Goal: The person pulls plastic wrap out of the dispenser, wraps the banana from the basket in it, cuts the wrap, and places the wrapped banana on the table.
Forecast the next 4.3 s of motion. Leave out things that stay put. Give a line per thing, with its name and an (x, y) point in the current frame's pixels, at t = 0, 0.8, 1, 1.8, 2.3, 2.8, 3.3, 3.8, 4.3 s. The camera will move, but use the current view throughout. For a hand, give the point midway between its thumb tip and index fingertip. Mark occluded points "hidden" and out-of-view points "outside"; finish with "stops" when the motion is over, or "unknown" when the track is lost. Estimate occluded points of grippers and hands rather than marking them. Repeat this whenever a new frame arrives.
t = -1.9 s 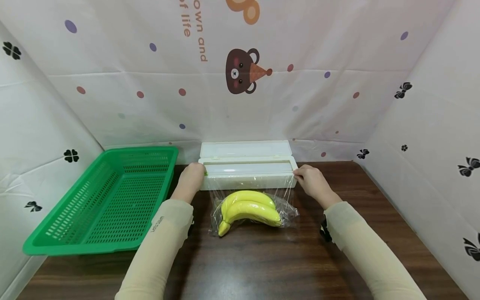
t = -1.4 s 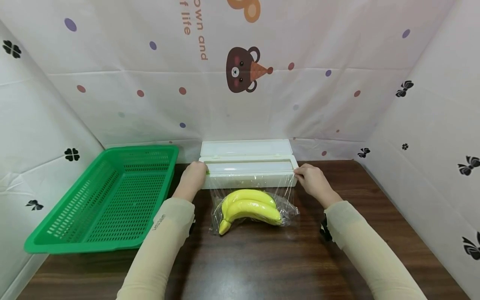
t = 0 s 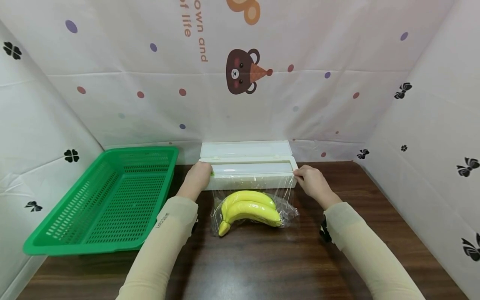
small green slide cutter: (212, 173) (214, 174) (214, 173) (216, 174) (217, 174) (218, 174) stops

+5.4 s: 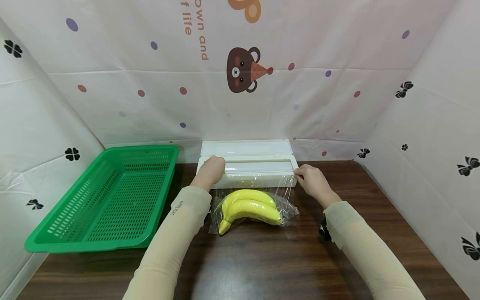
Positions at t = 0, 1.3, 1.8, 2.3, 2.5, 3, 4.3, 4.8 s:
small green slide cutter: (223, 172) (233, 173) (235, 173) (236, 173) (237, 173) (239, 173) stops
left hand: (220, 173) (229, 173) (230, 172) (233, 172) (233, 172) (235, 171) stops

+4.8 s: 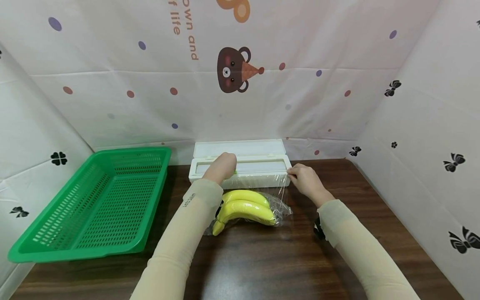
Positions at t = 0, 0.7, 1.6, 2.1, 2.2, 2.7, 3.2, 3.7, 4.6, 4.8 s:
left hand: (230, 170) (233, 170) (235, 169) (237, 170) (237, 170) (238, 170) stops

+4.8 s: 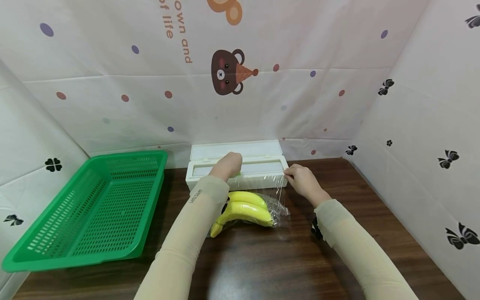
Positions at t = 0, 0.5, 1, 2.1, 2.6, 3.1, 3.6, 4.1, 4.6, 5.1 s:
left hand: (238, 171) (239, 174) (240, 173) (241, 171) (241, 171) (240, 170) (243, 171) (244, 171) (247, 169) (249, 169)

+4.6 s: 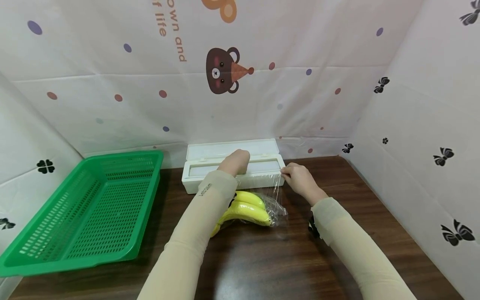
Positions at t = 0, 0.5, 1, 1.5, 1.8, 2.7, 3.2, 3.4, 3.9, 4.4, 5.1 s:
left hand: (244, 169) (246, 169) (248, 169) (251, 169) (252, 169) (255, 169) (257, 170) (258, 170) (260, 169) (263, 169) (266, 170)

